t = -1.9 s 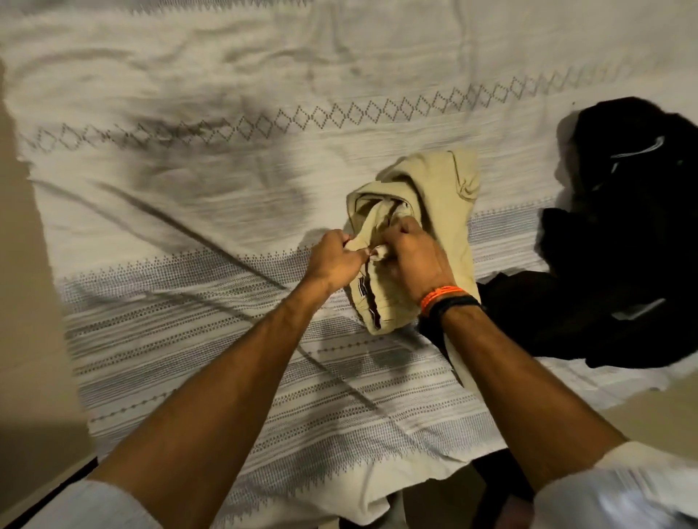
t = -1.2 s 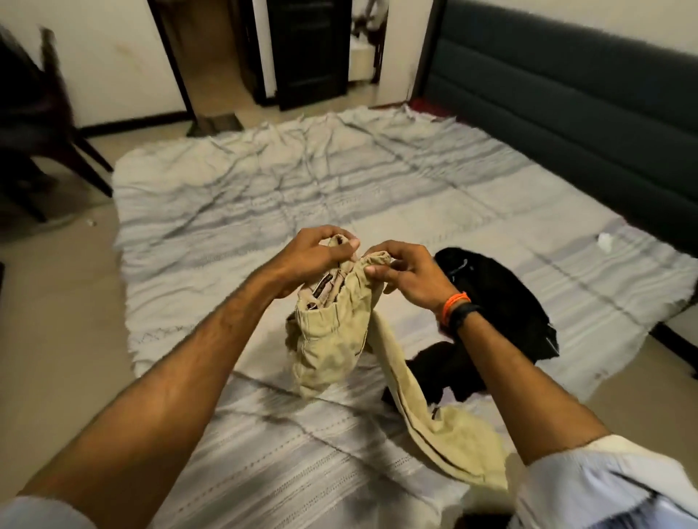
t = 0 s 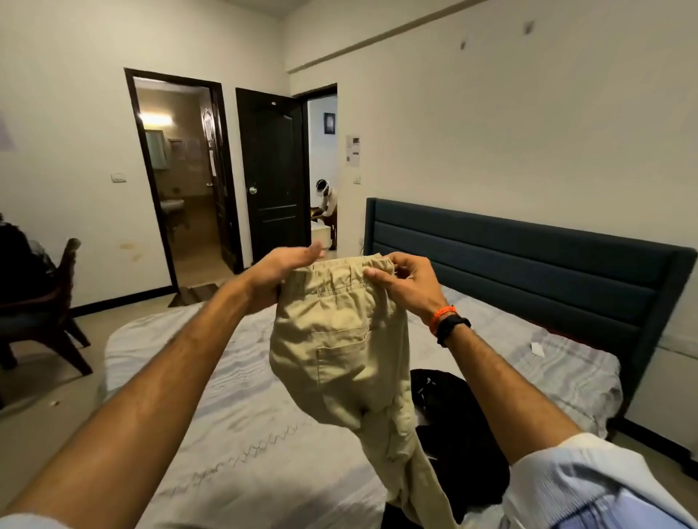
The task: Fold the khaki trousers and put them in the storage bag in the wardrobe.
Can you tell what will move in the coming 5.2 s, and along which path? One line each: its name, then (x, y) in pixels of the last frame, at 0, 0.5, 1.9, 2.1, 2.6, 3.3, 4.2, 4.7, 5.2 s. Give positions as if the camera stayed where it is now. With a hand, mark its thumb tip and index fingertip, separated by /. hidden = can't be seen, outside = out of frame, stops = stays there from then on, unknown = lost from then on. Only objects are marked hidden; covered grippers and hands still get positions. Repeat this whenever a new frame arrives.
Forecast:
khaki trousers: (354, 376) (340, 350) (363, 225) (356, 239) (324, 243) (316, 177) (290, 442) (281, 528) outside
left hand: (332, 250)/(331, 267) (312, 254)/(304, 248) (305, 70)/(310, 75) (294, 85)/(304, 90) (262, 93)/(259, 108) (266, 104)/(263, 85) outside/(238, 520) outside outside
right hand: (365, 270)/(370, 270) (368, 278)/(370, 271) (429, 58)/(430, 72) (414, 67)/(417, 83) (384, 79)/(380, 94) (353, 82)/(348, 81) (324, 494)/(324, 481) outside outside

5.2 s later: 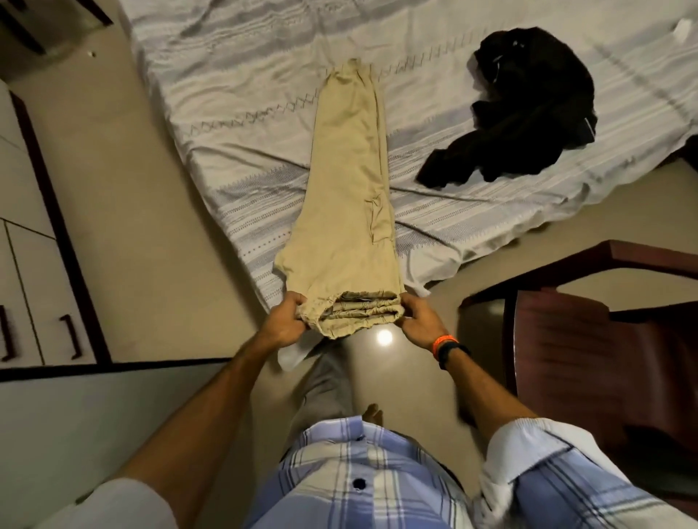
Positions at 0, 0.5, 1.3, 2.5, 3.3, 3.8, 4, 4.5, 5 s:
khaki trousers: (345, 213) (348, 259) (344, 204) (343, 190) (342, 210) (343, 207) (343, 207) (341, 204) (351, 268)
left hand: (306, 323)/(303, 305) (316, 385)/(308, 364) (318, 225)/(314, 238) (338, 204)/(328, 179) (331, 269)/(320, 246) (317, 286)/(321, 256) (308, 276)/(322, 248) (303, 273)/(322, 252) (308, 340)/(325, 308)
right hand: (392, 317)/(388, 309) (398, 374)/(394, 363) (374, 231)/(382, 240) (342, 204)/(354, 182) (346, 270)/(361, 245) (366, 285)/(364, 253) (366, 285)/(367, 258) (383, 273)/(375, 257) (395, 326)/(392, 310)

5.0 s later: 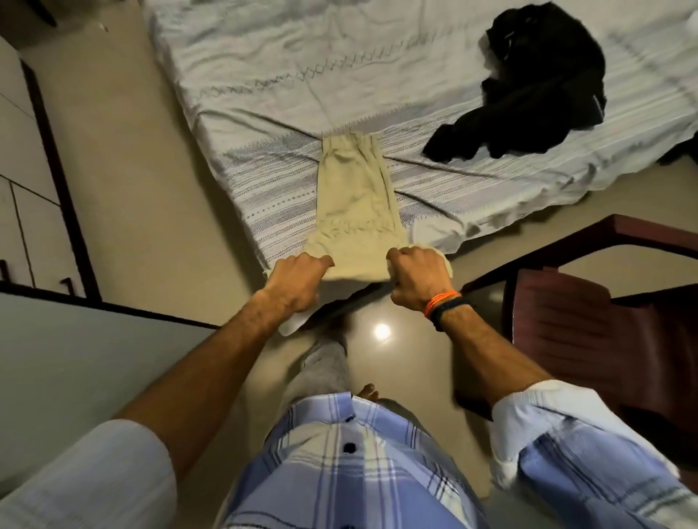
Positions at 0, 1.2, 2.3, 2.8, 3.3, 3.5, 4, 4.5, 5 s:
khaki trousers: (356, 218) (343, 164) (343, 162) (344, 172) (343, 165) (344, 168) (345, 169) (344, 151) (328, 69)
left hand: (310, 288)/(328, 260) (307, 129)/(308, 120) (342, 170)/(325, 157) (343, 201)/(328, 188) (321, 177)/(309, 171) (322, 171)/(305, 176) (331, 165)/(311, 192) (331, 138)/(333, 161) (317, 110)/(304, 101)
right hand: (397, 277)/(394, 262) (357, 129)/(363, 121) (347, 171)/(360, 154) (357, 205)/(372, 187) (369, 175)/(378, 170) (368, 169)/(394, 167) (361, 163)/(370, 167) (368, 148)/(364, 152) (363, 102)/(363, 90)

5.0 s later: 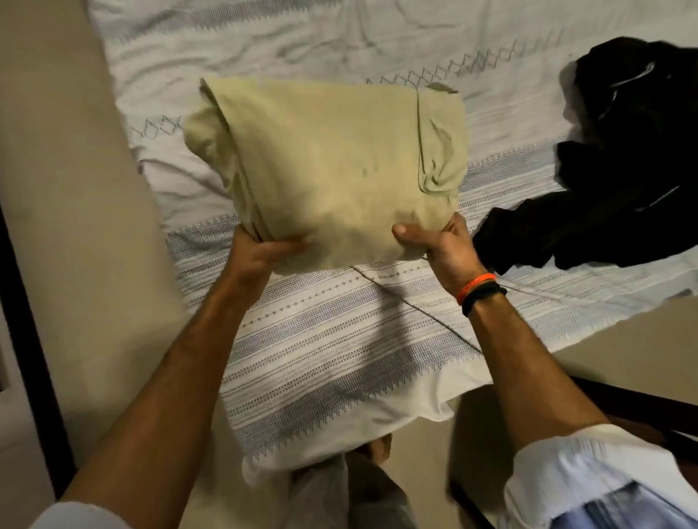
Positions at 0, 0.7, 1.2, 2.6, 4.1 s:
khaki trousers: (338, 172) (339, 307) (336, 304) (336, 303) (333, 298)
black garment: (630, 169) (630, 169) (630, 169) (630, 169) outside
left hand: (314, 248)/(295, 213) (304, 314)/(289, 311) (342, 310)/(317, 275) (334, 318)/(292, 279) (642, 214)/(610, 202)
right hand: (393, 233)/(395, 215) (393, 311)/(400, 311) (342, 307)/(353, 261) (366, 306)/(395, 262) (684, 205)/outside

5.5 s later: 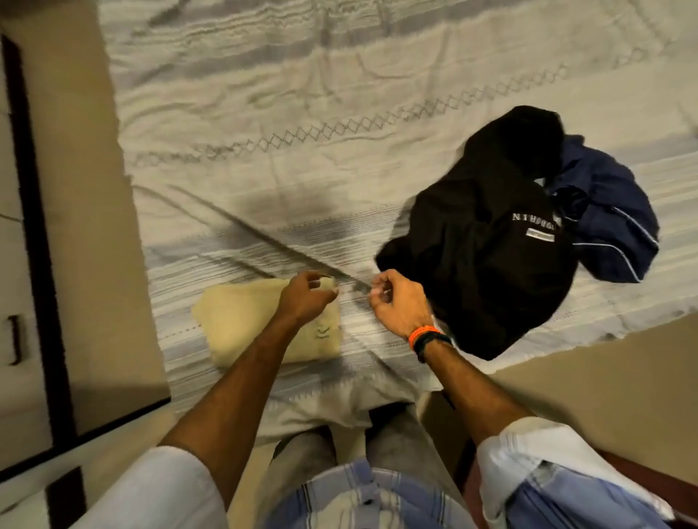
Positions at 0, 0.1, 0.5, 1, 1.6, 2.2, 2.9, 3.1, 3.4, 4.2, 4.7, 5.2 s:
khaki trousers: (262, 321) (262, 321) (268, 320) (266, 317) (191, 363) outside hidden hidden hidden hidden hidden hidden
left hand: (338, 291)/(318, 278) (301, 305)/(283, 293) (238, 327)/(214, 334) (238, 322)/(232, 323) (148, 390)/(151, 382) outside unknown
right hand: (376, 294)/(375, 287) (347, 308)/(352, 300) (296, 316)/(333, 311) (291, 313)/(307, 311) (226, 327)/(228, 316) outside unknown

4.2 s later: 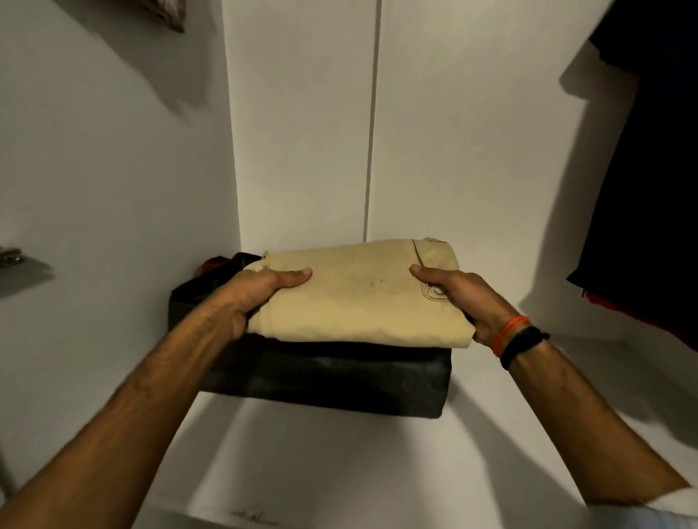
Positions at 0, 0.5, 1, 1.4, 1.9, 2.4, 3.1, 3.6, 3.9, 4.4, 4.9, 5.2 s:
khaki trousers: (358, 297) (348, 277) (345, 315) (357, 337) (360, 329) (354, 335) (365, 332) (366, 329) (370, 328) (384, 331) (398, 334) (395, 336)
left hand: (315, 275)/(301, 276) (315, 262)/(306, 271) (311, 305)/(304, 309) (329, 332)/(324, 333) (332, 323)/(321, 318) (327, 338)/(324, 335) (336, 324)/(317, 334) (352, 327)/(335, 327) (353, 338)/(344, 342) (378, 330)/(359, 331) (376, 333)/(362, 338) (363, 335)/(334, 348)
right hand: (410, 270)/(412, 280) (381, 263)/(383, 268) (380, 319)/(377, 321) (391, 334)/(407, 323) (384, 325)/(414, 305) (378, 333)/(401, 327) (392, 328)/(420, 322) (380, 334)/(408, 324) (392, 332)/(409, 332) (436, 301)/(466, 292) (436, 295)/(445, 303) (428, 286)/(425, 315)

